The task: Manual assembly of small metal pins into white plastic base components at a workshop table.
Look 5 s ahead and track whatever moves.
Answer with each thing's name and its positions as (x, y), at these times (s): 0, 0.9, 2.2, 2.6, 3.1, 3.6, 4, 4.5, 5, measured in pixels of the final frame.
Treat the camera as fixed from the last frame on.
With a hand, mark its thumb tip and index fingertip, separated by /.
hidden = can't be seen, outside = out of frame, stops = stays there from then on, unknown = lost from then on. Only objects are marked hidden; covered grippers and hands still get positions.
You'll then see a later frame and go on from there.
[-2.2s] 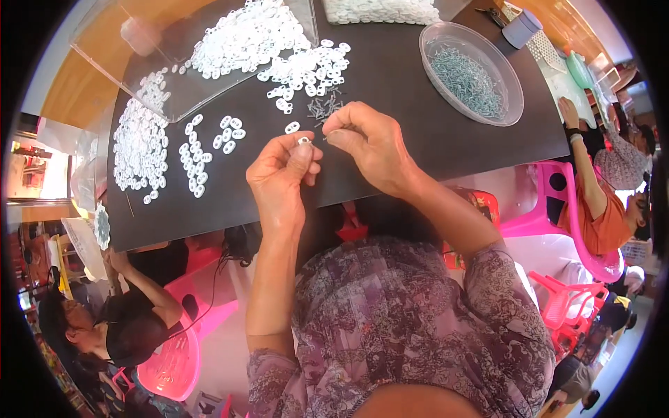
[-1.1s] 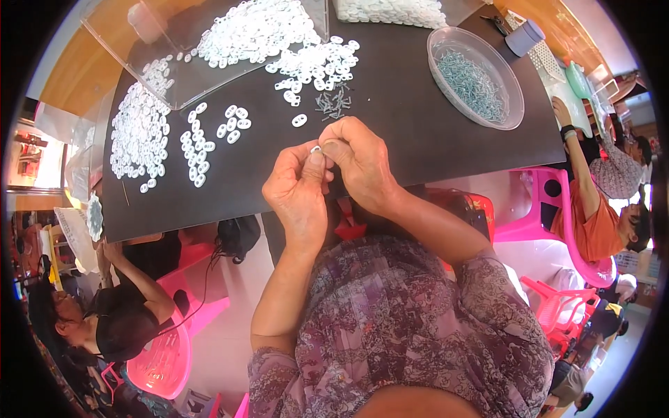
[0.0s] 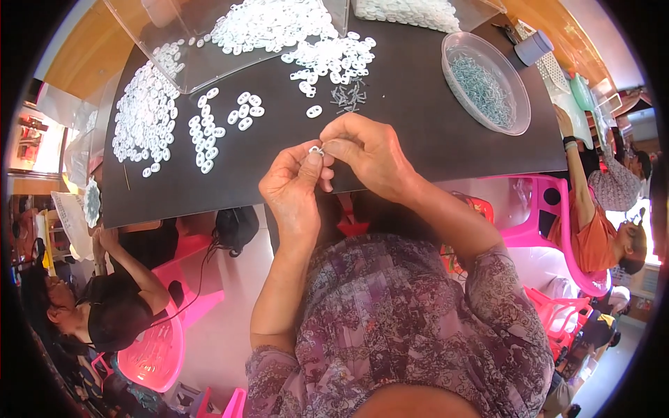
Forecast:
white oval two-hole plastic cap: (314, 112) (314, 112) (325, 135) (335, 145) (333, 139) (325, 145) (323, 146) (321, 150) (323, 154)
right hand: (330, 144)/(331, 145) (326, 128)/(327, 130) (332, 132)/(330, 126) (342, 142)/(342, 137) (342, 134)/(338, 129) (335, 138)/(333, 130) (335, 141)/(334, 138) (333, 148)/(329, 144) (336, 150)/(332, 148)

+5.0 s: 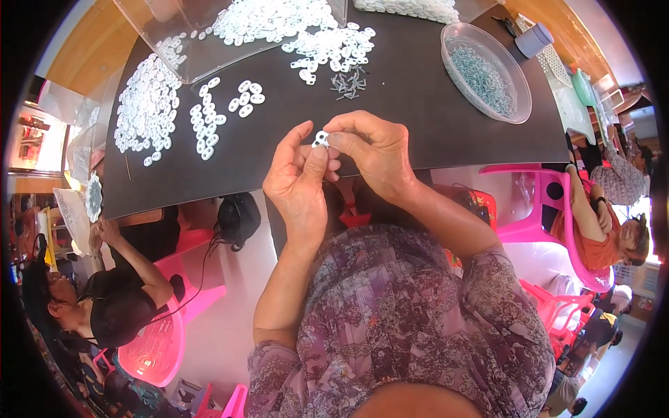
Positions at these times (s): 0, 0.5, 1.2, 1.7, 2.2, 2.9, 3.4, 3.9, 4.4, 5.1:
white oval plastic base: (319, 145) (318, 142) (323, 145) (323, 145) (326, 149) (322, 151) (322, 154) (319, 154) (318, 158) (324, 162)
white oval two-hole plastic cap: (323, 138) (322, 136) (326, 139) (325, 140) (327, 144) (321, 146) (322, 150) (318, 148) (319, 152) (324, 158)
left hand: (322, 144)/(313, 126) (316, 139)/(313, 125) (315, 144)/(317, 130) (317, 144)/(318, 128) (316, 148)/(321, 134) (313, 148)/(312, 135) (312, 152)/(315, 143) (306, 150)/(308, 140) (303, 157)/(309, 143) (308, 169)/(311, 153)
right hand: (336, 134)/(332, 133) (334, 148)/(328, 129) (336, 147)/(332, 131) (334, 151)/(331, 132) (335, 153)/(333, 135) (327, 158)/(329, 138) (324, 159)/(327, 141) (320, 163)/(326, 138) (317, 166)/(324, 144) (321, 169)/(328, 148)

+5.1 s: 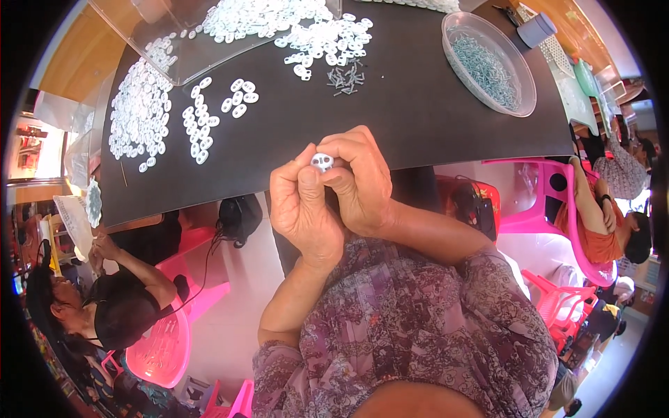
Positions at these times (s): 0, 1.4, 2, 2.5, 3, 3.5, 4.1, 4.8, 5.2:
white oval plastic base: hidden hidden (304, 98) (314, 115) (315, 130) (317, 133) (311, 131) (315, 141) (312, 144)
small metal pin: hidden hidden hidden hidden hidden hidden (327, 125) (322, 140) (318, 141)
left hand: (305, 172)/(309, 154) (281, 65)/(279, 62) (298, 95)/(295, 83) (316, 117)/(311, 108) (312, 125)/(314, 128) (314, 129)/(315, 130) (309, 128)/(313, 128) (314, 140)/(316, 139) (314, 143)/(314, 146)
right hand: (320, 171)/(326, 149) outside (362, 53)/(356, 49) (329, 119)/(327, 120) (372, 92)/(372, 93) (345, 101)/(345, 99) (334, 122)/(337, 112) (329, 138)/(329, 126) (323, 140)/(324, 130)

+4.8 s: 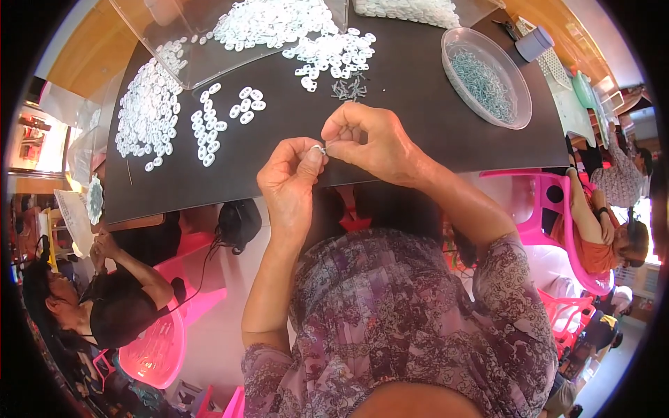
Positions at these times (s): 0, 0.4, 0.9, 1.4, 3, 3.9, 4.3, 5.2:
white oval plastic base: (318, 149) (315, 152) (310, 151) (308, 148) (298, 138) (313, 148) stops
small metal pin: (325, 148) (321, 149) (316, 149) hidden (304, 133) (319, 145) stops
white oval two-hole plastic cap: hidden hidden hidden hidden (311, 134) (324, 138) (330, 135) (323, 136)
left hand: (317, 148)/(319, 147) (317, 151)/(317, 154) (312, 148)/(314, 148) (310, 146)/(313, 146) (294, 137)/(297, 135) (311, 148)/(315, 145) (307, 147)/(312, 145) (310, 151)/(308, 143)
right hand: (331, 146)/(332, 135) (326, 149)/(327, 140) (323, 146)/(324, 142) (317, 143)/(322, 141) (320, 132)/(317, 127) (330, 136)/(326, 132) stops

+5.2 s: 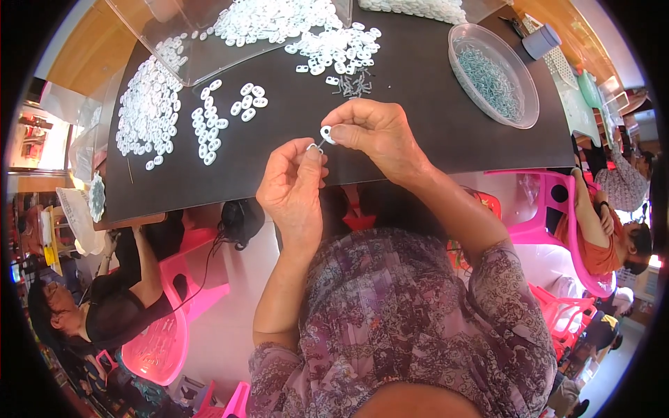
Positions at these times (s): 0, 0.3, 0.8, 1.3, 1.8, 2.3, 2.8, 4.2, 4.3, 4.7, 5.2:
white oval plastic base: (315, 149) (315, 149) (319, 149) (319, 149) (320, 149) (322, 149) (322, 153) (318, 163) (320, 163) (319, 170) (320, 173)
white oval two-hole plastic cap: (327, 134) (326, 137) (322, 142) (321, 143) (322, 143) (324, 142) (324, 147) (318, 158) (320, 158) (319, 167) (320, 170)
left hand: (314, 149)/(312, 142) (314, 150)/(313, 142) (317, 149)/(315, 141) (318, 147)/(313, 134) (317, 147)/(318, 135) (313, 142)/(313, 132) (316, 147)/(314, 132) (301, 162)/(308, 152) (302, 165)/(307, 153) (302, 173)/(309, 164) (300, 176)/(307, 167)
right hand: (334, 132)/(327, 127) (331, 135)/(326, 131) (330, 140)/(326, 137) (333, 140)/(325, 136) (333, 144)/(326, 134) (332, 153)/(327, 135) (330, 159)/(330, 141) (319, 170)/(321, 149) (318, 169)/(322, 147) (316, 172)/(321, 156) (316, 181)/(322, 157)

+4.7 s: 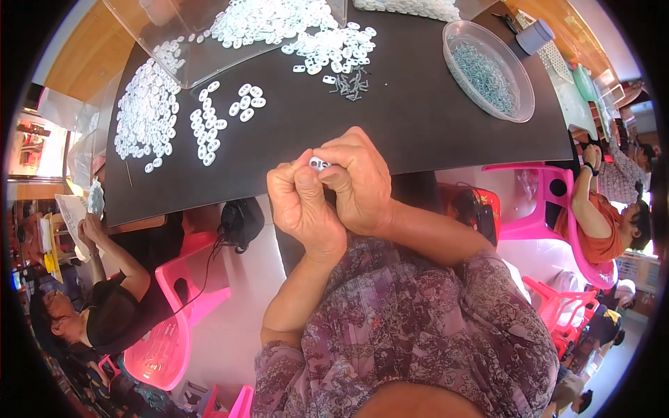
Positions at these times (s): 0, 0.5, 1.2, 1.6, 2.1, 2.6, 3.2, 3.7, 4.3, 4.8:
white oval plastic base: (319, 166) (321, 169) (322, 147) hidden hidden hidden hidden hidden hidden hidden
white oval two-hole plastic cap: (319, 163) (321, 166) (322, 143) hidden hidden hidden hidden hidden hidden hidden
white oval plastic base: (329, 80) (329, 80) (329, 80) (323, 90) (316, 102) (309, 114) (309, 125) (314, 136) (323, 149) (319, 153)
small metal pin: hidden hidden hidden hidden hidden hidden hidden (330, 133) (333, 148) (330, 152)
left hand: (303, 170)/(309, 161) (301, 173)/(308, 164) (306, 150)/(313, 139) (322, 83)/(327, 73) (321, 87)/(315, 82) (304, 116)/(304, 108) (306, 124)/(308, 118) (317, 136)/(314, 125) (328, 149)/(327, 146) (325, 152)/(323, 150)
right hand: (317, 169)/(321, 152) (316, 177)/(322, 153) (325, 149)/(328, 138) outside outside (369, 97)/(366, 92) (362, 98)/(364, 97) (340, 137)/(337, 124) (339, 147)/(336, 133) (337, 150)/(333, 137)

